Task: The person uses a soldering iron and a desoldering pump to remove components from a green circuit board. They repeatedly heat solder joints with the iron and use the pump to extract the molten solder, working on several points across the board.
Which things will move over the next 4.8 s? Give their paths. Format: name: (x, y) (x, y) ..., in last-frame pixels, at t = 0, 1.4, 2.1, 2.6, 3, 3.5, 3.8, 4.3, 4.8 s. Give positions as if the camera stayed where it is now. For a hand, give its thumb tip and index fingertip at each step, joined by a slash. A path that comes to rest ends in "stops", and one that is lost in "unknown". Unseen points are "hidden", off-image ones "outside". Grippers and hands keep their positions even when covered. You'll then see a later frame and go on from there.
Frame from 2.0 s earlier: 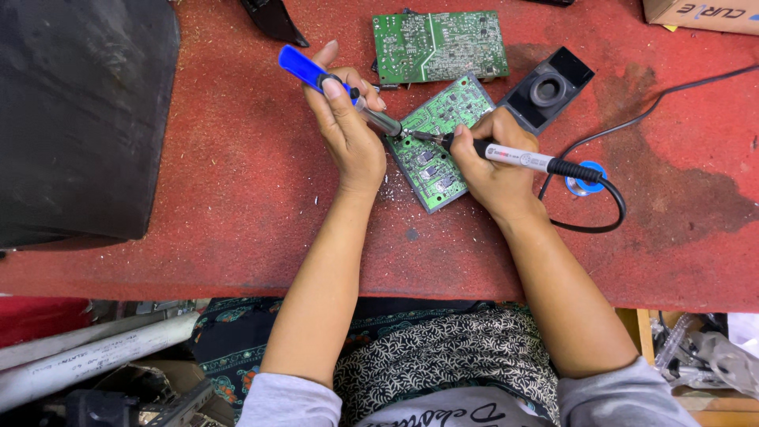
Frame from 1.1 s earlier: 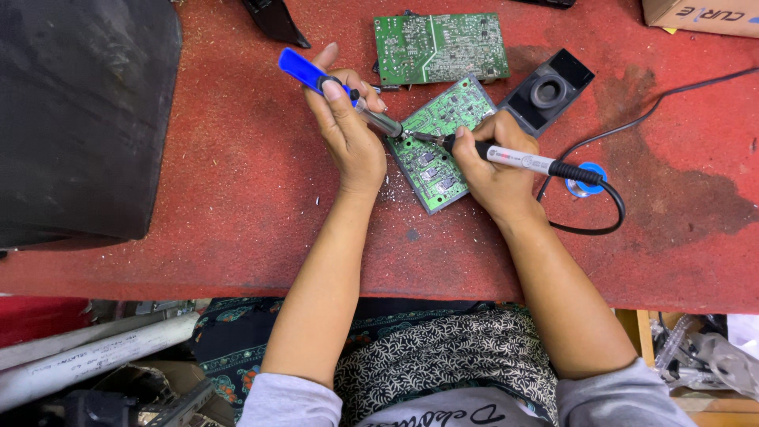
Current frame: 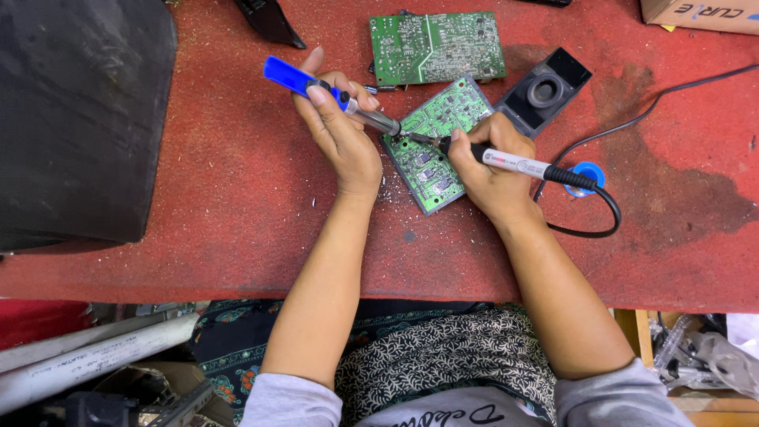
blue and silver desoldering pump: (337, 100) (362, 89) (285, 112) (296, 104) (300, 99) (295, 96) (314, 93) (329, 93) (332, 94)
soldering iron: (499, 159) (536, 153) (540, 153) (532, 158) (533, 158) (536, 159) (529, 157) (504, 159) (502, 158)
left hand: (313, 92)/(317, 57) (376, 80)/(344, 41) (221, 81)/(250, 43) (246, 84)/(256, 48) (275, 79)/(264, 52) (262, 74)/(252, 52) (285, 76)/(274, 53) (321, 78)/(305, 54) (324, 79)/(309, 54)
right hand: (455, 132)/(473, 151) (500, 112)/(506, 131) (504, 116)/(512, 136) (492, 125)/(501, 144) (493, 124)/(502, 145) (497, 120)/(506, 139) (491, 124)/(499, 144) (461, 130)/(477, 149) (458, 130)/(475, 150)

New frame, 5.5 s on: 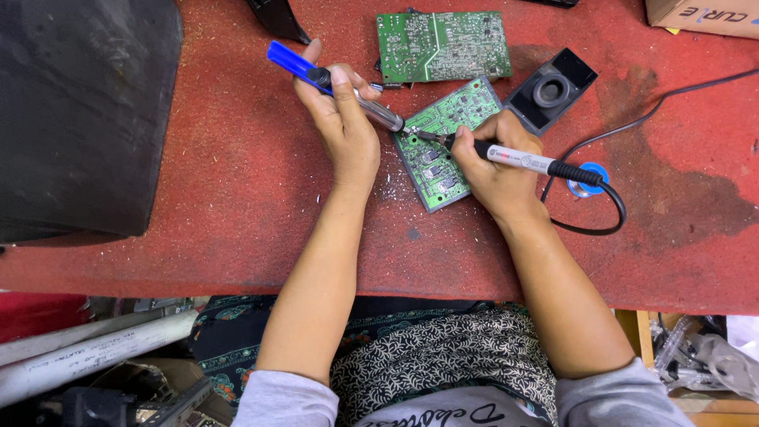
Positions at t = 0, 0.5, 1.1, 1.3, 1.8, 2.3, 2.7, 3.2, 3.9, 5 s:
soldering iron: (504, 155) (505, 148) (502, 150) (502, 151) (502, 155) (500, 161) (499, 165) (497, 169) (498, 168) (507, 157)

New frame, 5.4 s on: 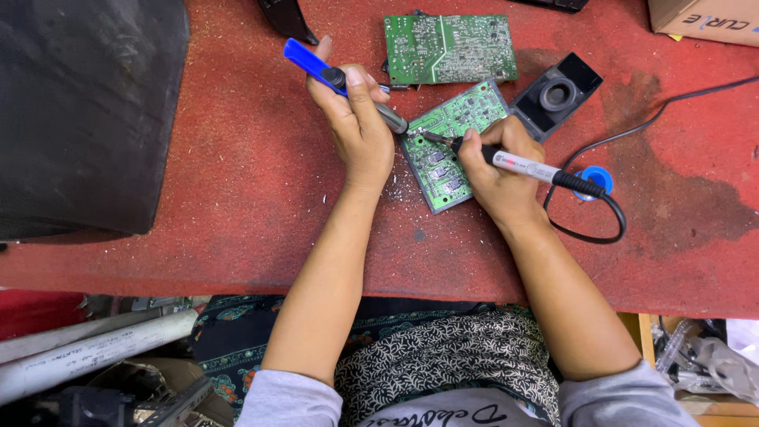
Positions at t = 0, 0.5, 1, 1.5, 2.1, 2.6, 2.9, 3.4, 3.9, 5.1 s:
soldering iron: (509, 161) (502, 169) (499, 176) (498, 181) (502, 184) (495, 185) (489, 190) (487, 196) (488, 196) (502, 188)
right hand: (469, 132)/(486, 150) (463, 137)/(482, 156) (460, 143)/(479, 161) (457, 145)/(476, 165) (463, 147)/(477, 164) (457, 148)/(471, 163) (453, 154)/(467, 166) (453, 157)/(467, 171) (454, 158)/(468, 172) (464, 151)/(476, 165)

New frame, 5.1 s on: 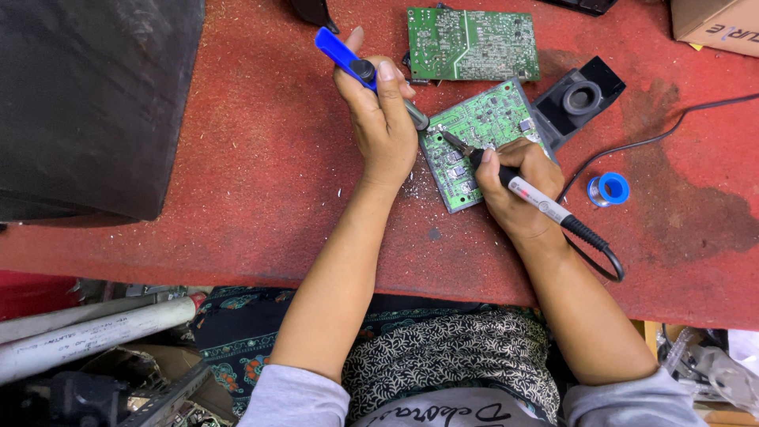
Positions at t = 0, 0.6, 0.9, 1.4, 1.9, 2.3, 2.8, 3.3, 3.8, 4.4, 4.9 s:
blue and silver desoldering pump: (375, 81) (373, 80) (369, 84) (375, 82) (411, 79) (337, 101) (339, 90) (394, 87) stops
soldering iron: (524, 190) (525, 185) (525, 184) (526, 183) (582, 176) (567, 177) (571, 174) (554, 166) (538, 159) stops
left hand: (382, 71)/(359, 37) (378, 68)/(357, 37) (369, 68)/(348, 39) (375, 68)/(354, 38) (431, 76)/(404, 31) (255, 89)/(344, 104) (317, 59)/(281, 20) (384, 73)/(385, 37) stops
right hand: (487, 150)/(499, 165) (488, 147)/(501, 163) (488, 146)/(503, 163) (488, 145)/(504, 163) (554, 128)/(562, 150) (534, 132)/(542, 151) (535, 131)/(542, 151) (515, 128)/(525, 150) (496, 126)/(510, 147) (501, 126)/(513, 149) (504, 125)/(516, 149)

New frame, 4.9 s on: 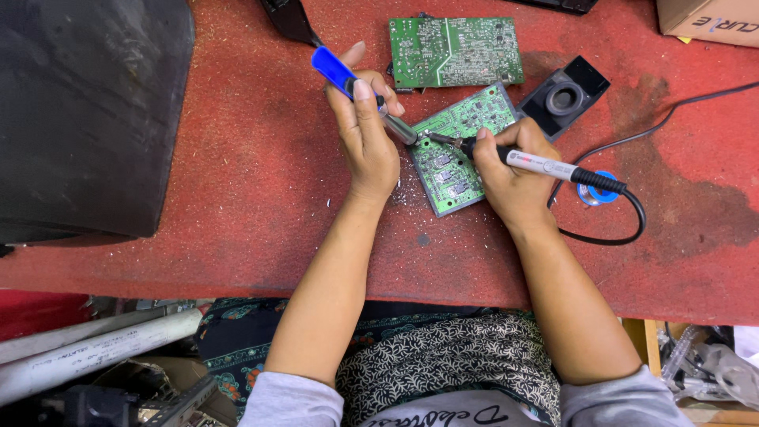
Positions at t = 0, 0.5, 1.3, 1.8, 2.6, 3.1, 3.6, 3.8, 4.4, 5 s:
blue and silver desoldering pump: (368, 100) (359, 99) (379, 94) (316, 110) (321, 119) (344, 100) (361, 98) stops
soldering iron: (523, 160) (521, 164) (548, 164) (558, 166) (558, 166) (546, 176) (520, 171) (518, 170) (518, 168) (514, 173)
left hand: (357, 86)/(359, 54) (339, 88)/(340, 52) (393, 84)/(359, 47) (234, 91)/(286, 67) (271, 84)/(287, 69) (316, 82)/(308, 49) (346, 83)/(342, 54) (351, 84)/(346, 53) (353, 85)/(351, 53) (354, 84)/(352, 52)
right hand: (484, 131)/(497, 154) (481, 134)/(496, 155) (511, 125)/(517, 147) (520, 124)/(526, 146) (521, 126)/(526, 145) (509, 137)/(519, 158) (480, 140)/(497, 156) (478, 141)/(494, 157) (476, 139)/(491, 158) (471, 141)/(486, 159)

